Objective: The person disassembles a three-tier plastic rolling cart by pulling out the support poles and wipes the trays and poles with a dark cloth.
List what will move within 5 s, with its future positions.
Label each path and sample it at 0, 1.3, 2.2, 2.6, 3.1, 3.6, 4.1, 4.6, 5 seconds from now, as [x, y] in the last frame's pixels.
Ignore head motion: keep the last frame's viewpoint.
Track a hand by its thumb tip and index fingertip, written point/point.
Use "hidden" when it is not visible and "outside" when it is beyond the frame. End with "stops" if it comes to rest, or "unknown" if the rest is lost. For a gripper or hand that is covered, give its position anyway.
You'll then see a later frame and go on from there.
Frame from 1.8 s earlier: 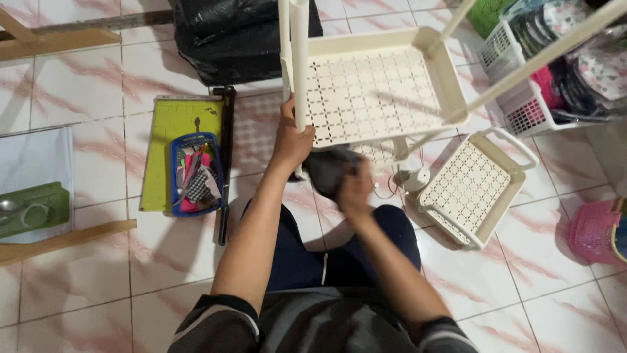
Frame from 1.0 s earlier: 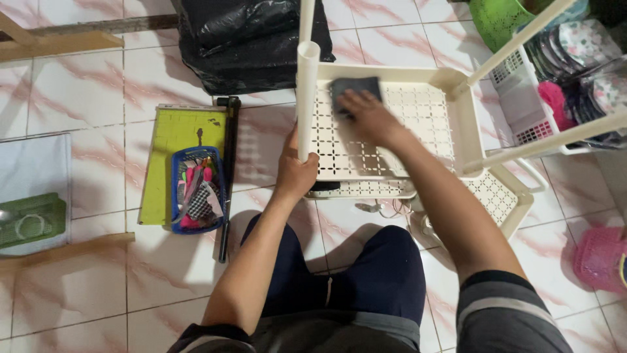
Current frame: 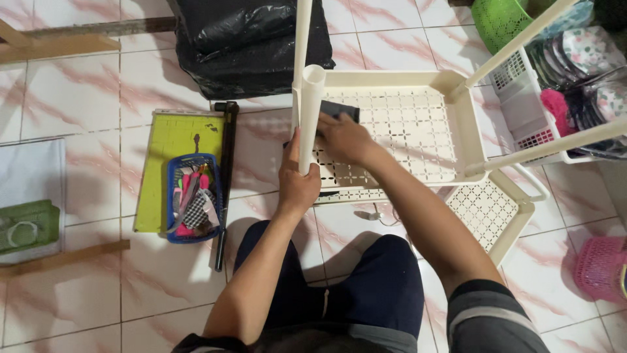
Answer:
dark cloth: [338, 113] [373, 157] [375, 168] [444, 131] [400, 111] [436, 90] [324, 126] [411, 90] [317, 126]
cream plastic rolling cart: [389, 131] [379, 129] [378, 130] [373, 129] [372, 135] [381, 137] [385, 133] [380, 131] [384, 125]
left hand: [310, 164]/[296, 126] [308, 159]/[294, 126] [304, 157]/[297, 124] [304, 157]/[302, 130] [305, 165]/[302, 136] [310, 165]/[305, 128] [309, 161]/[297, 125] [309, 161]/[302, 120] [319, 147]/[306, 126]
right hand: [316, 142]/[309, 122] [374, 175]/[367, 167] [372, 171]/[370, 170] [433, 145]/[446, 136] [395, 133]/[394, 107] [415, 98]/[433, 82] [327, 160]/[302, 128] [388, 113]/[400, 86] [313, 160]/[301, 141]

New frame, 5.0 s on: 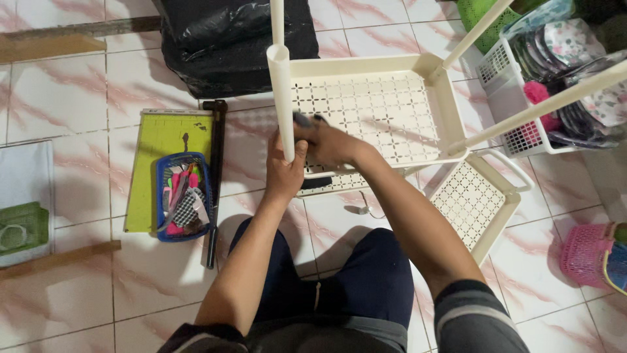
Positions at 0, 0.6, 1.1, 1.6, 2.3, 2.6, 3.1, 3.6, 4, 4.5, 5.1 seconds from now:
dark cloth: [306, 122] [414, 149] [308, 155] [429, 159] [506, 209] [581, 186] [621, 114] [490, 175] [582, 132] [490, 158] [498, 165]
cream plastic rolling cart: [370, 118] [380, 130] [372, 122] [373, 128] [428, 145] stops
cream plastic pole: [544, 108] [544, 108] [544, 108] [544, 108] [544, 108] [544, 108] [554, 133] [524, 138] [539, 133] [529, 131] [549, 140]
left hand: [307, 140]/[294, 121] [308, 150]/[302, 122] [286, 141]/[292, 127] [279, 135]/[291, 126] [371, 201]/[348, 179] [484, 181]/[484, 155] [483, 171]/[480, 162] [465, 175]/[475, 156] [464, 170]/[477, 157] [454, 185]/[471, 153] [468, 194]/[470, 173]
right hand: [303, 155]/[290, 136] [414, 155]/[413, 150] [294, 152]/[295, 142] [409, 179]/[422, 163] [566, 198]/[546, 200] [571, 191]/[593, 183] [562, 116]/[610, 107] [471, 177]/[481, 166] [563, 132]/[622, 119] [482, 152]/[492, 150] [497, 149]/[496, 164]

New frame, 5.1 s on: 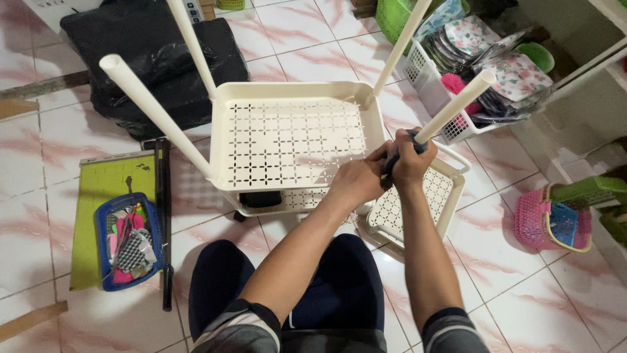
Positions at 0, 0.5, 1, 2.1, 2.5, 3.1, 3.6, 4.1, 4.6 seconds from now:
dark cloth: [407, 147] [463, 116] [342, 224] [402, 221] [414, 236] [430, 215] [382, 213] [402, 250] [459, 267]
cream plastic pole: [446, 116] [516, 68] [320, 190] [362, 208] [397, 237] [403, 224] [416, 188] [373, 219] [413, 240]
left hand: [390, 179]/[391, 159] [395, 178]/[392, 158] [301, 138]/[308, 167] [338, 243]/[348, 248] [369, 261]/[364, 269] [376, 241]/[364, 259] [333, 192]/[353, 204] [334, 172]/[355, 207] [385, 216]/[384, 215]
right hand: [401, 132]/[405, 146] [455, 114]/[455, 112] [335, 230]/[336, 217] [405, 210]/[411, 200] [432, 196]/[415, 211] [461, 187]/[438, 194] [377, 207]/[379, 202] [388, 249]/[392, 239] [455, 254]/[462, 259]

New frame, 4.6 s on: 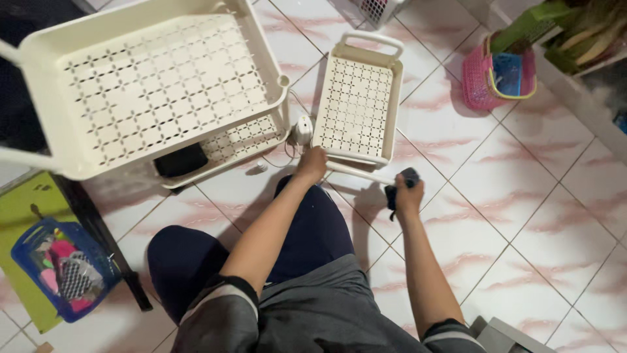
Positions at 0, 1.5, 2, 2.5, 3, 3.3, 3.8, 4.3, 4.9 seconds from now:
dark cloth: [402, 186] [404, 204] [391, 206] stops
cream plastic rolling cart: [162, 93] [162, 93] [162, 93] [179, 118] [186, 114] [181, 120] [155, 129] [183, 118] [175, 111]
cream plastic pole: [358, 173] [352, 178] [343, 184] stops
cream plastic pole: outside outside outside outside outside outside [127, 79] [83, 138] [210, 200]
left hand: [325, 158]/[325, 157] [316, 166]/[311, 154] [244, 68]/[235, 51] [277, 55]/[245, 6] [284, 66]/[269, 30] [287, 69]/[263, 22] [73, 168]/[23, 181] [99, 172]/[83, 155] [92, 183]/[82, 168]
right hand: [398, 173]/[407, 175] [414, 188]/[428, 194] [340, 78]/[341, 69] [242, 8]/outside outside outside [151, 144]/[170, 147] [126, 165]/[141, 159] [258, 196]/[256, 185]

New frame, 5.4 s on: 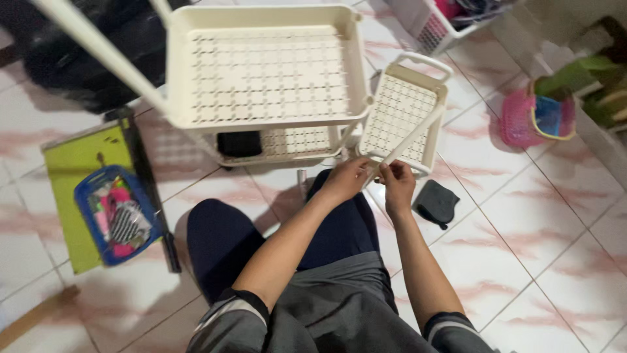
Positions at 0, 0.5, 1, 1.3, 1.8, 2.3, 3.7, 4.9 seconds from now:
cream plastic rolling cart: [266, 74] [266, 74] [266, 74] [266, 74] [274, 83] [261, 62] [276, 61] [276, 61]
cream plastic pole: [404, 145] [412, 184] [394, 190] [398, 189] hidden hidden hidden [375, 179]
cream plastic pole: [103, 54] [103, 54] [103, 54] [103, 54] [103, 54] [103, 54] [300, 119] [387, 174]
left hand: [370, 170]/[371, 164] [373, 174]/[379, 174] [367, 179]/[366, 181] [373, 180]/[376, 178] [207, 115]/[177, 124] [208, 127]/[197, 112] [261, 111]/[227, 72] [346, 159]/[344, 158]
right hand: [384, 165]/[388, 163] [438, 190]/[449, 192] [414, 195]/[422, 201] [418, 195]/[426, 200] [368, 131]/[383, 112] [336, 76]/[355, 62] [345, 154]/[341, 136] [416, 186]/[424, 182]

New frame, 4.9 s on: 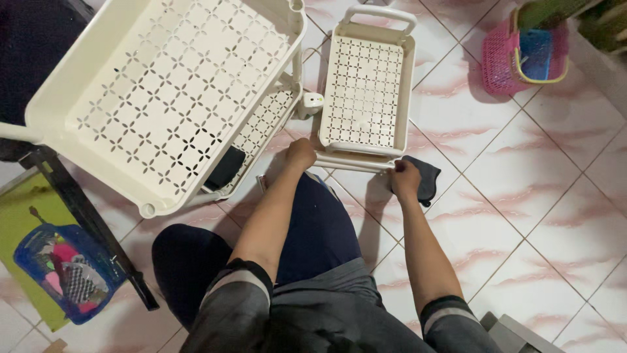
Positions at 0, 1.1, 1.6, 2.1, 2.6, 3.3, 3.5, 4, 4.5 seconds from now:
cream plastic rolling cart: [171, 98] [220, 89] [213, 78] [219, 85] [160, 96] [160, 96] [160, 96] [180, 89] [167, 78]
cream plastic pole: [355, 164] hidden hidden hidden hidden [332, 178] stops
cream plastic pole: [18, 132] [32, 26] [61, 18] outside [323, 104] [338, 177] [339, 177] [327, 190] [327, 190]
left hand: [311, 152]/[309, 150] [72, 133]/[50, 117] [88, 144]/[59, 123] [83, 137]/[59, 114] [260, 165]/[235, 132] [296, 158]/[295, 154] [301, 155]/[296, 145] [173, 193]/[145, 188] [174, 199]/[192, 172]
right hand: [388, 168]/[396, 161] outside outside/[28, 133] outside [330, 152]/[335, 139] [367, 178]/[378, 168] [372, 176]/[385, 168] [240, 191]/[243, 157] [170, 209]/[131, 200]

